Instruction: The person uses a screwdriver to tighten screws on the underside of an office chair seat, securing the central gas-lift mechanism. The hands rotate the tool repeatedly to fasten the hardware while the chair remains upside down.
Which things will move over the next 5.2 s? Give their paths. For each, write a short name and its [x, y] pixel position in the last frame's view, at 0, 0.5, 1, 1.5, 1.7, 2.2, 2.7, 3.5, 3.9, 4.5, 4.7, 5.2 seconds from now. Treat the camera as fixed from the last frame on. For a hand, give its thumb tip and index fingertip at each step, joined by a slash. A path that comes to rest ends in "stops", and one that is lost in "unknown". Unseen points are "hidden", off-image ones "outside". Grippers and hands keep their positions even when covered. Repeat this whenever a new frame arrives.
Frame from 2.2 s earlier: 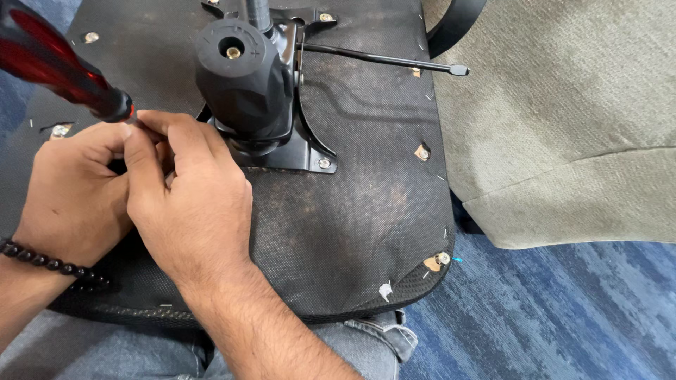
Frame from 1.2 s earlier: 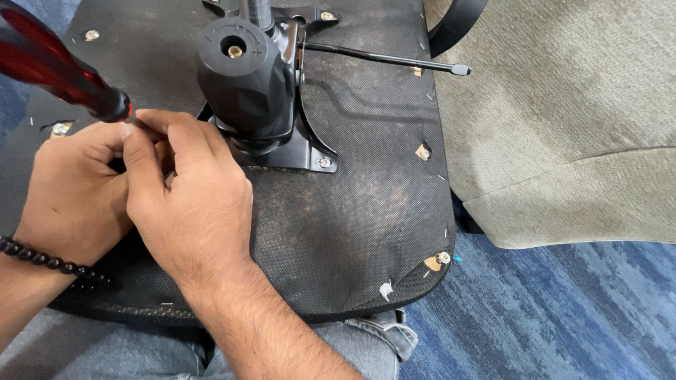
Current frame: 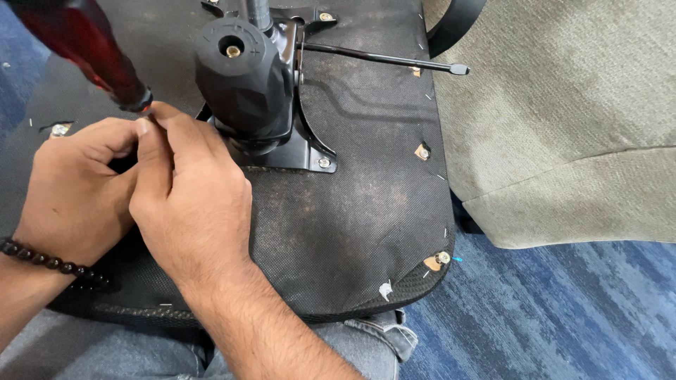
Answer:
red and black screwdriver: [114, 72] [123, 69] [121, 69] [122, 66] [87, 82] [81, 96] [71, 87] [127, 66] [171, 70] [90, 104] [108, 96] [117, 100]
left hand: [164, 153]/[160, 139] [164, 153]/[159, 135] [165, 152]/[161, 136] [162, 153]/[165, 137] [162, 151]/[154, 142] [156, 156]/[150, 149] [151, 154]/[157, 143] [145, 153]/[149, 130] [146, 150]/[151, 128] [165, 164]/[158, 155] [167, 160]/[166, 154] [172, 157]/[163, 153]
right hand: [148, 129]/[152, 114] [151, 128]/[156, 106] [151, 130]/[156, 110] [151, 126]/[156, 108] [133, 134]/[150, 121] [125, 137]/[139, 126] [138, 136]/[130, 119] [129, 129]/[156, 116] [150, 129]/[157, 120] [137, 141]/[156, 141] [145, 141]/[152, 127] [145, 139]/[164, 134]

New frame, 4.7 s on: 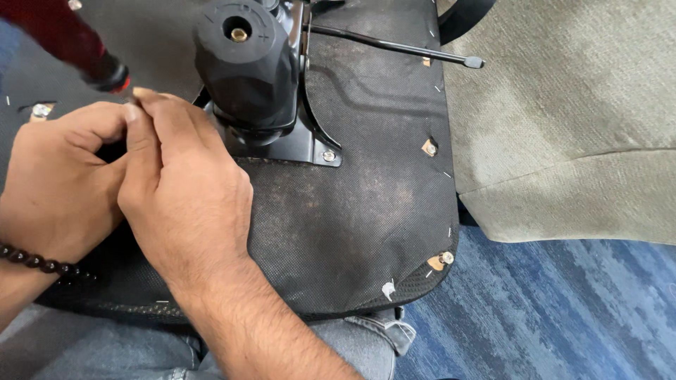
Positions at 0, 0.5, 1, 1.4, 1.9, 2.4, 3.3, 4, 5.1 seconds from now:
red and black screwdriver: [91, 59] [101, 64] [84, 51] [87, 55] [103, 49] [46, 65] [80, 45] [80, 40] [62, 50]
left hand: [158, 137]/[157, 130] [163, 134]/[154, 129] [160, 139]/[158, 134] [158, 136]/[157, 125] [157, 132]/[156, 125] [149, 127]/[149, 134] [154, 131]/[154, 132] [153, 126]/[148, 125] [149, 135]/[143, 135]
right hand: [134, 116]/[142, 99] [133, 113]/[155, 108] [129, 120]/[155, 92] [129, 108]/[140, 99] [136, 114]/[153, 103] [109, 125]/[144, 109] [127, 104]/[138, 91] [126, 101]/[137, 92] [125, 110]/[116, 75]

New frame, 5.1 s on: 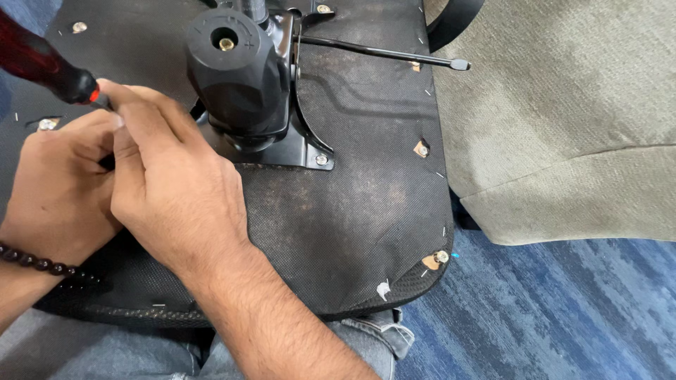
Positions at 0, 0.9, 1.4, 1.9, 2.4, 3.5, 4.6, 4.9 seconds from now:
red and black screwdriver: [61, 78] [89, 70] [72, 63] [74, 79] [87, 70] [77, 81] [91, 72] [106, 75]
left hand: [145, 154]/[140, 154] [147, 155]/[145, 144] [141, 141]/[132, 162] [152, 153]/[149, 142] [147, 146]/[145, 147] [153, 153]/[151, 148] [159, 152]/[154, 142] [160, 151]/[157, 140]
right hand: [121, 130]/[112, 98] [121, 125]/[134, 107] [125, 126]/[131, 95] [119, 134]/[144, 128] [125, 124]/[138, 111] [120, 131]/[144, 121] [124, 126]/[139, 119] [129, 131]/[145, 114]

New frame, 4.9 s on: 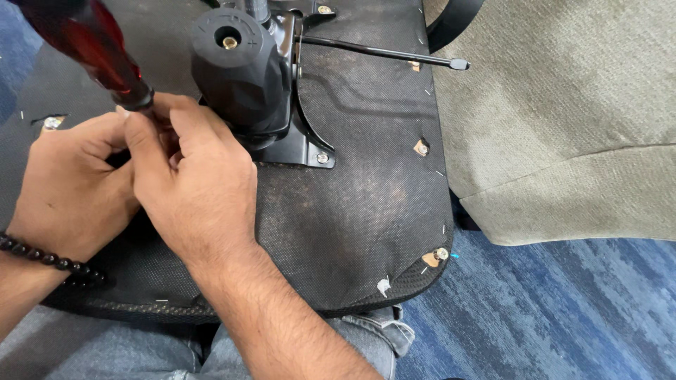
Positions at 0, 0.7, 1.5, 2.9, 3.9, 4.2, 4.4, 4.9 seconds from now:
red and black screwdriver: [114, 70] [123, 59] [102, 65] [84, 35] [50, 40] [107, 47] [94, 46] [49, 61]
left hand: [165, 146]/[162, 136] [160, 140]/[156, 129] [158, 146]/[152, 142] [133, 138]/[134, 123] [142, 153]/[130, 145] [149, 154]/[145, 138] [151, 157]/[140, 141] [142, 153]/[141, 152]
right hand: [135, 124]/[151, 109] [140, 112]/[157, 117] [132, 114]/[142, 92] [87, 105]/[134, 103] [83, 93]/[124, 69] [118, 102]/[159, 93] [118, 94]/[154, 83] [92, 111]/[129, 77]

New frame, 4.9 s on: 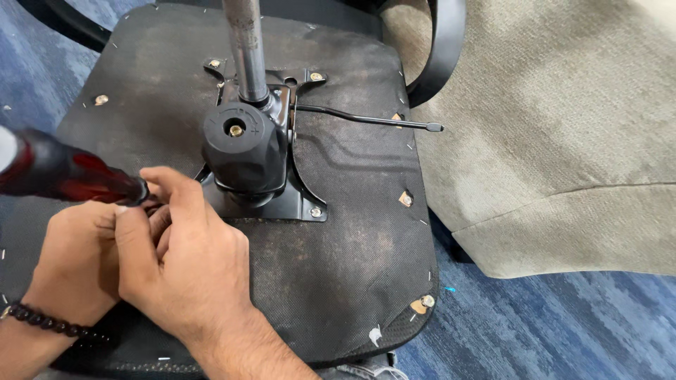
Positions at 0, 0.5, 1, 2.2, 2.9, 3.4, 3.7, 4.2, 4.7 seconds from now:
red and black screwdriver: [95, 179] [85, 174] [89, 151] [100, 163] [109, 158] [133, 157] [100, 167] [88, 163] [87, 169]
left hand: [161, 226]/[159, 224] [157, 224]/[159, 207] [158, 217]/[157, 202] [160, 222]/[164, 211] [160, 219]/[160, 206] [165, 217]/[161, 203] [160, 221]/[161, 211] [158, 220]/[154, 209] [156, 216]/[156, 208]
right hand: [128, 214]/[155, 179] [140, 211]/[155, 201] [141, 211]/[148, 195] [140, 210]/[166, 190] [142, 208]/[165, 180] [154, 204]/[160, 191] [139, 210]/[160, 192] [142, 209]/[145, 192] [139, 210]/[150, 193]

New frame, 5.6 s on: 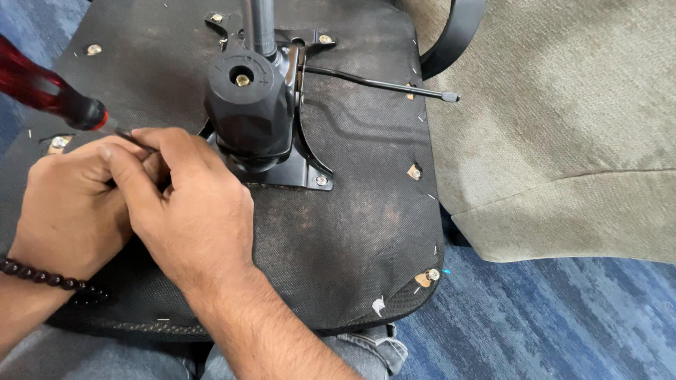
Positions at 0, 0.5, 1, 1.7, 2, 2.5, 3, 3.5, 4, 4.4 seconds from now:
red and black screwdriver: [70, 106] [75, 118] [98, 102] [39, 59] [28, 159] outside [384, 261] [292, 226] [277, 228] [282, 247]
left hand: [159, 166]/[151, 169] [154, 181]/[151, 172] [159, 171]/[157, 166] [169, 192]/[180, 168] [169, 202]/[181, 173] [160, 238]/[180, 197] [179, 200]/[179, 161] [199, 177]/[180, 166] [198, 187]/[182, 187] [166, 177]/[159, 201]
right hand: [115, 157]/[141, 143] [121, 155]/[135, 137] [137, 160]/[151, 126] [21, 138]/[96, 48] outside/[12, 104] outside [430, 226]/[394, 219] [306, 146]/[286, 179] [269, 172]/[296, 173] [274, 203]/[296, 193]

